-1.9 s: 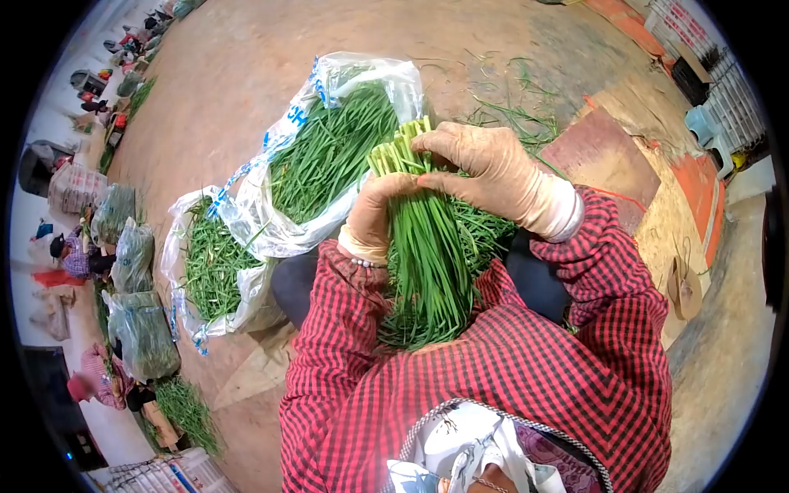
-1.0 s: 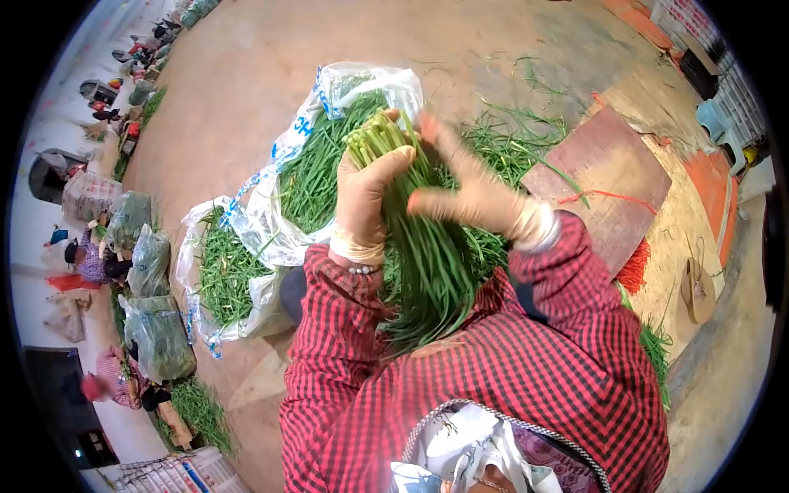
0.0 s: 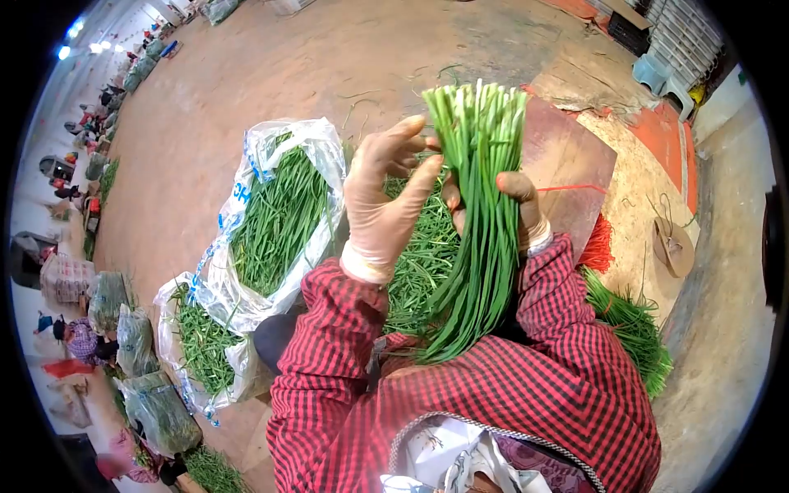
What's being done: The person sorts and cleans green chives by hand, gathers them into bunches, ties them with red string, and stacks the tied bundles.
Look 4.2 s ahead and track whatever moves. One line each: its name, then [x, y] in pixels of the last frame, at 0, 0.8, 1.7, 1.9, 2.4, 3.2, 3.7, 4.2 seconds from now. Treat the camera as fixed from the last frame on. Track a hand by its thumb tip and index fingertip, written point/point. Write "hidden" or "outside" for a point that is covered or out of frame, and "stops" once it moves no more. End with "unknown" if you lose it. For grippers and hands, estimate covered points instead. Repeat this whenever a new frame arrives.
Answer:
bunch of cleaned green chives: [481, 216] [430, 246] [568, 203] [543, 208] [552, 192] [546, 176] stops
red string: [572, 187] [572, 187] [535, 181] [517, 212] [519, 202] stops
heap of chive scraps: [422, 259] [422, 259] [422, 259] [422, 259] [422, 259] [362, 263] [407, 265] [363, 271]
left hand: [426, 161]/[408, 125] [354, 153]/[352, 149] [509, 213]/[510, 206] [508, 217]/[512, 215] [352, 280]/[355, 271] [360, 299]/[340, 323] [370, 313]/[383, 324] [366, 300]/[377, 300]
right hand: [507, 176]/[442, 148] [438, 201]/[392, 186] [550, 161]/[557, 146] [525, 172]/[538, 147] [532, 165]/[548, 141] [409, 206]/[439, 186] [436, 179]/[459, 185] [356, 255]/[357, 255]

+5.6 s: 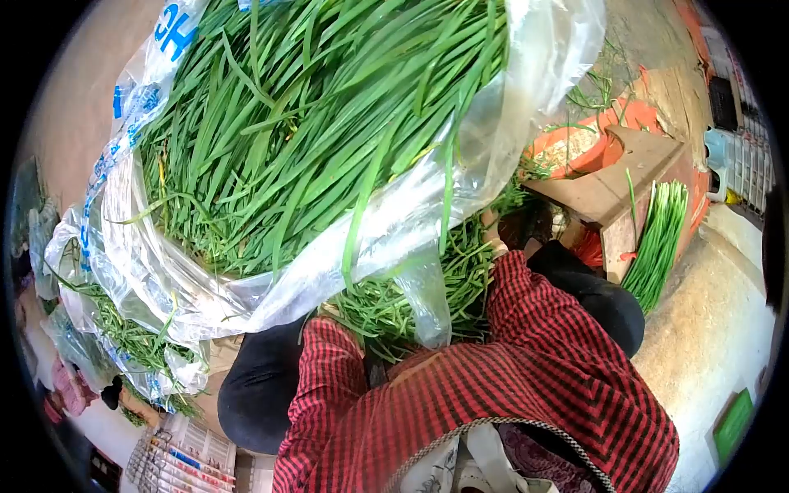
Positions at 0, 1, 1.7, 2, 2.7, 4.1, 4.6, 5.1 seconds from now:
heap of chive scraps: [413, 296] [444, 305] [363, 398] outside [159, 421] [176, 424] [187, 446] outside
plastic bag of chive scraps: [129, 333] [129, 333] [129, 333] [129, 333] [129, 333] [224, 461] [194, 478] [189, 468]
left hand: [319, 236]/[329, 227] [341, 260]/[350, 253] [319, 421]/[319, 395] outside/[175, 482] [161, 409]/[153, 393] outside outside outside
right hand: [484, 208]/[471, 214] [492, 158]/[499, 158] [443, 278]/[463, 180] unknown

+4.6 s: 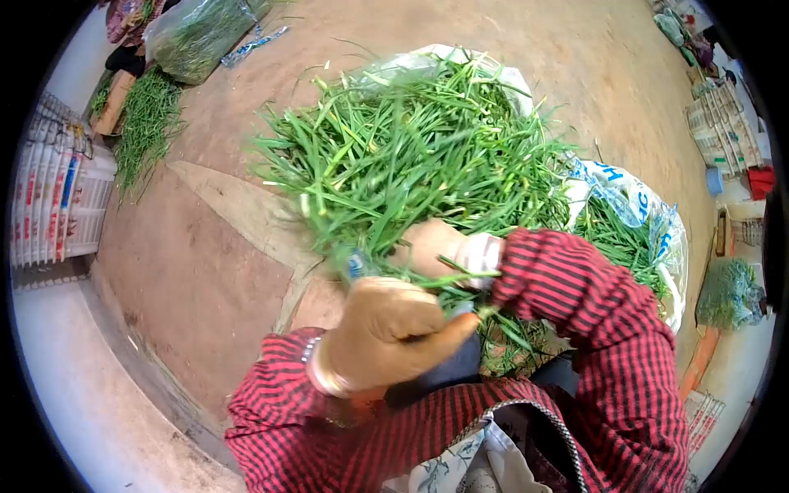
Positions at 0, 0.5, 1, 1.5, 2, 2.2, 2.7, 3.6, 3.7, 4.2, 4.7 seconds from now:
heap of chive scraps: [413, 166] [420, 153] [429, 174] [444, 164] [451, 172] [447, 185] hidden hidden hidden hidden hidden
plastic bag of chive scraps: [419, 173] [419, 165] [422, 201] [431, 185] [437, 164] [430, 175] [427, 148] [454, 116] stops
large plastic bag of long chives: [623, 240] [623, 240] [623, 240] [623, 240] [623, 240] [623, 240] [623, 240] [635, 224] [627, 213] [607, 203] [609, 206]
left hand: [461, 320]/[403, 341] [441, 295]/[428, 292] [353, 85]/[354, 96] [463, 170]/[448, 132] [418, 124]/[418, 98] [409, 105]/[400, 91] [397, 81]/[383, 65] [604, 219]/[604, 207] [610, 222]/[609, 207] [582, 134]/[570, 113] [625, 247]/[643, 212]
right hand: [407, 268]/[394, 266] [405, 237]/[390, 217] [457, 181]/[457, 161] [525, 112]/[529, 90] [577, 23]/[564, 7] [549, 120]/[545, 74] [596, 343]/[604, 324] [625, 273]/[632, 259] [613, 258]/[618, 243] [664, 231]/[665, 230] [646, 234]/[646, 236]

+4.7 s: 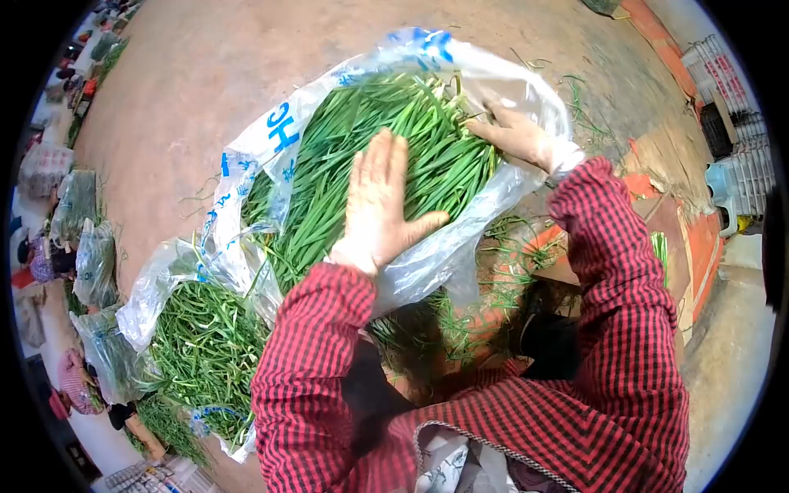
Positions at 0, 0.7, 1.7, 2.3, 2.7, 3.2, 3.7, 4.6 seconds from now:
bunch of untrimmed green chives: hidden [432, 173] [400, 175] [420, 174] [417, 186] [371, 208] [132, 368] [523, 397]
left hand: [443, 216]/[399, 136] [466, 201]/[424, 130] [383, 171]/[354, 140] [430, 199]/[386, 142] [453, 217]/[386, 139] [387, 206]/[343, 168] unknown
right hand: [468, 125]/[486, 102] [460, 118]/[465, 113] [479, 160]/[479, 142] [470, 113]/[444, 109] [411, 203]/[420, 125] [446, 140]/[411, 146] [445, 149]/[425, 144] [486, 397]/[553, 265]

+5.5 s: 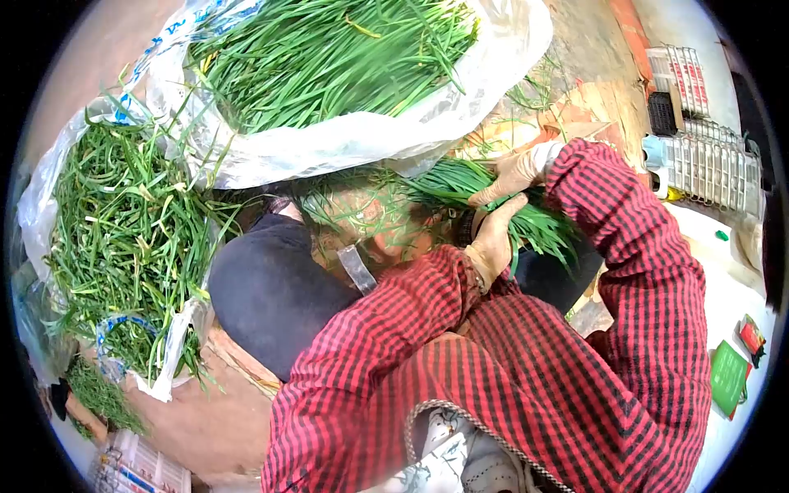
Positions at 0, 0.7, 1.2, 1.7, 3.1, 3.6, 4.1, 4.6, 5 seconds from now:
bunch of untrimmed green chives: [493, 200] [478, 160] [462, 183] [456, 226] [396, 346] [387, 350] [365, 340] [380, 334] [378, 340]
left hand: [516, 197]/[526, 193] [495, 222]/[502, 224] [495, 227]/[501, 230] [468, 206]/[478, 218] [399, 427]/[402, 397] [393, 442]/[396, 388] [385, 424]/[385, 394] [389, 420]/[385, 391] [386, 436]/[378, 407]
right hand: [477, 207]/[491, 180] [528, 180]/[528, 159] [521, 197]/[525, 179] [465, 260]/[473, 232] [527, 137]/[503, 147] [490, 310]/[460, 271] [479, 333]/[500, 229] [455, 213]/[441, 210] [543, 145]/[527, 139]

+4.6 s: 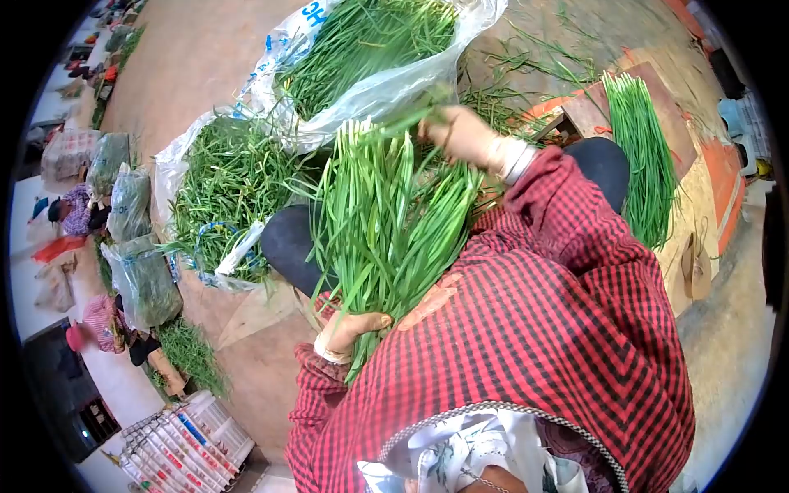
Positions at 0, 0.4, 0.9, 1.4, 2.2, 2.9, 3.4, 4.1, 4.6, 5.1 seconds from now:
bunch of untrimmed green chives: [382, 234] [378, 236] [379, 234] [383, 246] [367, 222] [361, 225] [368, 215] [376, 231] [356, 226] [363, 225]
left hand: [381, 323]/[387, 297] [372, 336]/[374, 307] [374, 334]/[376, 309] [379, 319]/[388, 297] [360, 316]/[360, 278] [356, 311]/[359, 281] [353, 310]/[359, 284] [342, 290]/[344, 249] [297, 300]/[307, 249] [302, 298]/[311, 247]
right hand: [422, 129]/[421, 134] [501, 70]/[502, 76] [431, 162]/[431, 158] [399, 227]/[352, 175] [471, 56]/[473, 49] [491, 124]/[488, 101] [496, 94]/[494, 112] [420, 182]/[405, 171] [512, 134]/[513, 117] [429, 144]/[430, 137]

